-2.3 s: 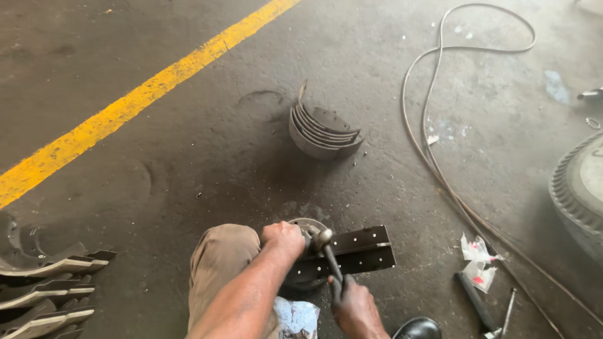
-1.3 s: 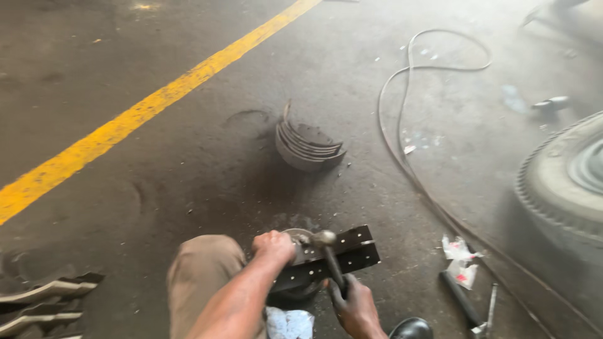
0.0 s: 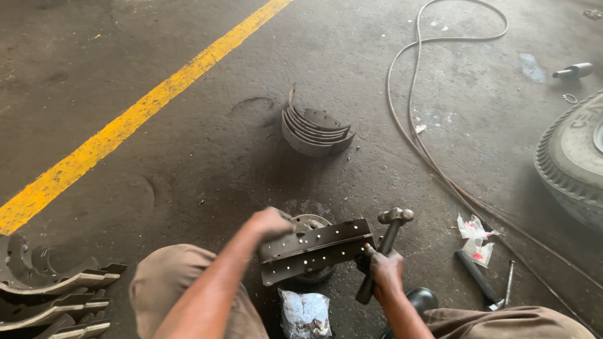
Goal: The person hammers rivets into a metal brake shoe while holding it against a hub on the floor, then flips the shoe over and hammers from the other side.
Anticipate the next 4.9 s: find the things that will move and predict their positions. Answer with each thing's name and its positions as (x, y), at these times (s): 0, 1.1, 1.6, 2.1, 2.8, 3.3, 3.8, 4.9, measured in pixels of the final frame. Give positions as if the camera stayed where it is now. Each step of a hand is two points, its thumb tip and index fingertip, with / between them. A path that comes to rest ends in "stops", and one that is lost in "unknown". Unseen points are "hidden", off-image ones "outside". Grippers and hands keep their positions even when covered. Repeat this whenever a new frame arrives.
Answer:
ball-peen hammer: (385, 245) (362, 255) (369, 237) (357, 243) (334, 246) (360, 243) (387, 233) (382, 229)
curved riveted brake shoe: (316, 250) (312, 244) (311, 243) (309, 244) (310, 247) (314, 245) (314, 242) (319, 224)
left hand: (286, 230)/(286, 224) (268, 219)/(270, 237) (265, 218)/(265, 237) (265, 215)/(264, 236) (267, 218)/(266, 238) (272, 215)/(270, 234) (269, 211)/(267, 225) (290, 223)/(270, 198)
right hand: (367, 244)/(368, 248) (354, 271)/(358, 275) (354, 258)/(350, 266) (345, 252)/(346, 252) (334, 252)/(343, 266) (346, 256)/(353, 260) (368, 239)/(369, 236) (369, 238)/(368, 240)

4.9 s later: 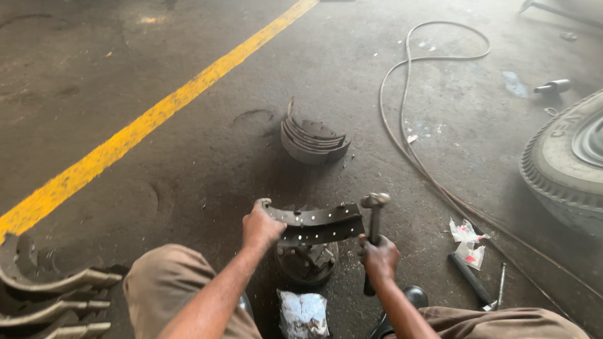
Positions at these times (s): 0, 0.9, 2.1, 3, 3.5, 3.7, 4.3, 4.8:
ball-peen hammer: (374, 231) (336, 249) (343, 239) (337, 243) (385, 234) (369, 241) (365, 254) (363, 245)
curved riveted brake shoe: (314, 226) (306, 224) (304, 228) (305, 227) (305, 231) (305, 236) (300, 254) (306, 251)
left hand: (286, 225)/(267, 202) (277, 216)/(261, 201) (278, 219)/(258, 204) (278, 221)/(258, 205) (278, 226)/(260, 210) (279, 229)/(261, 212) (272, 260)/(256, 235) (279, 231)/(275, 232)
right hand: (362, 240)/(362, 242) (337, 262)/(345, 272) (341, 261)/(344, 269) (337, 258)/(346, 267) (367, 242)/(369, 235) (355, 242)/(356, 237) (351, 257)/(351, 258) (351, 243)/(352, 249)

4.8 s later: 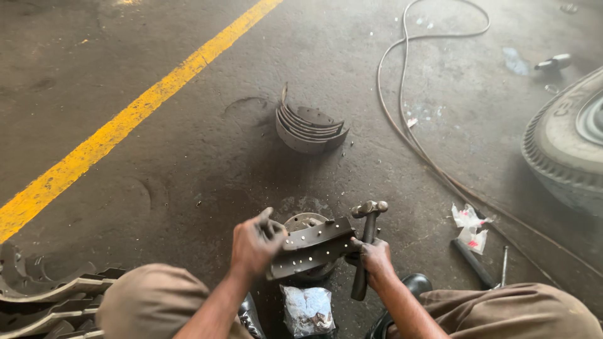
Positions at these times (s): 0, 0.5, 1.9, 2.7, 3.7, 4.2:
ball-peen hammer: (367, 239) (336, 257) (350, 235) (342, 240) (359, 216) (340, 230)
curved riveted brake shoe: (309, 249) (303, 246) (297, 244) (297, 249) (302, 227) (293, 227)
left hand: (281, 230)/(277, 232) (275, 213)/(264, 227) (271, 219)/(259, 229) (272, 219)/(261, 229) (268, 196)/(261, 210) (259, 203)/(255, 209)
right hand: (354, 238)/(355, 243) (335, 275)/(342, 282) (337, 249)/(344, 260) (336, 253)/(343, 263) (345, 224)/(348, 221) (339, 246)/(345, 254)

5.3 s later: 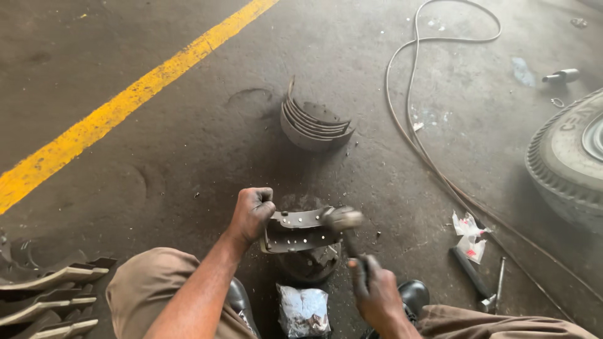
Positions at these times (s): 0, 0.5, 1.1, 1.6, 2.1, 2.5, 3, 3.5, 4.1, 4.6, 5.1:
ball-peen hammer: (351, 245) (362, 250) (355, 252) (383, 253) (360, 251) (359, 252) (364, 260) (345, 246) (338, 243) (361, 239) (335, 248)
curved riveted brake shoe: (300, 231) (302, 228) (307, 229) (308, 258) (300, 261) (301, 250) (296, 218) (303, 215) stops
left hand: (270, 202)/(263, 207) (267, 203)/(262, 208) (271, 204)/(265, 210) (283, 254)/(279, 258) (271, 267)/(263, 274) (281, 200)/(277, 201) (295, 171)/(288, 162) (297, 163)/(300, 137) (303, 160)/(307, 154) (305, 159)/(308, 154) (307, 157)/(310, 153)
right hand: (351, 262)/(354, 269) (358, 261)/(356, 269) (351, 267)/(354, 270) (373, 249)/(363, 253) (344, 254)/(346, 255) (343, 254)/(342, 256) (362, 280)/(361, 274) (345, 260)/(347, 264) (345, 252)/(347, 262) (351, 255)/(355, 266) (340, 257)/(345, 264)

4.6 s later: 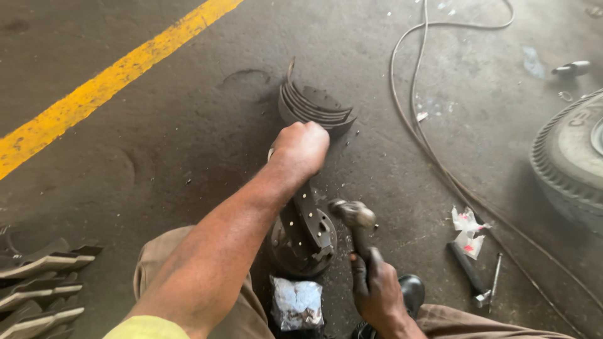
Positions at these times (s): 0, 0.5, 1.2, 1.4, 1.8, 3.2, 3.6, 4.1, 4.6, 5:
ball-peen hammer: (361, 240) (332, 248) (346, 250) (354, 254) (362, 225) (364, 266) (363, 263) (341, 258) (360, 244) (362, 245)
curved riveted brake shoe: (301, 209) (299, 212) (300, 211) (301, 211) (318, 189) (320, 199) stops
left hand: (306, 155)/(309, 149) (309, 153)/(311, 148) (310, 156)/(314, 146) (312, 163)/(318, 142) (316, 145)/(320, 127) (329, 151)/(333, 139) (333, 151)/(338, 143) stops
right hand: (350, 257)/(353, 268) (338, 259)/(342, 266) (333, 264)/(337, 268) (341, 246)/(337, 252) (347, 220)/(345, 222) (359, 281)/(358, 286) (359, 275)/(350, 279) (345, 270)/(348, 284) (351, 260)/(350, 276) (352, 263)/(350, 272)

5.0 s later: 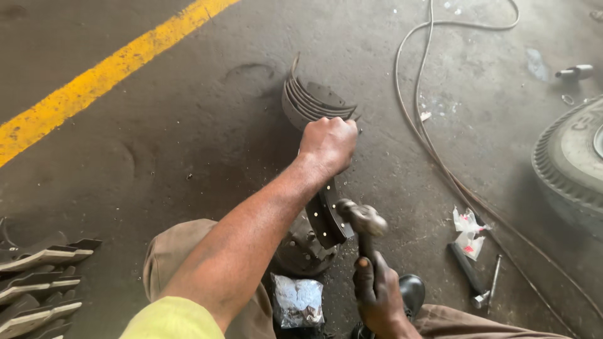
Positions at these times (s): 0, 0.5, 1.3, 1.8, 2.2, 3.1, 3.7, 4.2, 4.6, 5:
ball-peen hammer: (366, 245) (341, 250) (368, 263) (424, 285) (427, 289) (433, 275) (357, 267) (359, 253) (347, 270) (375, 244)
curved riveted brake shoe: (325, 198) (318, 201) (327, 215) (346, 258) (346, 269) (350, 236) (362, 240) (358, 235) (359, 240) (354, 237)
left hand: (338, 149)/(342, 143) (336, 146)/(340, 141) (306, 181)/(315, 151) (296, 224)/(284, 217) (298, 238)/(288, 239) (304, 223)/(293, 225) (308, 229)/(296, 231) (306, 227)/(295, 230) (307, 228)/(297, 231) (304, 233)/(292, 232)
right hand: (356, 263)/(353, 272) (344, 261)/(345, 267) (364, 253)/(353, 252) (410, 280)/(399, 277) (406, 293)/(403, 285) (404, 281)/(404, 277) (350, 286)/(353, 290) (356, 279)/(353, 275) (350, 293)/(352, 293) (370, 271)/(362, 278)

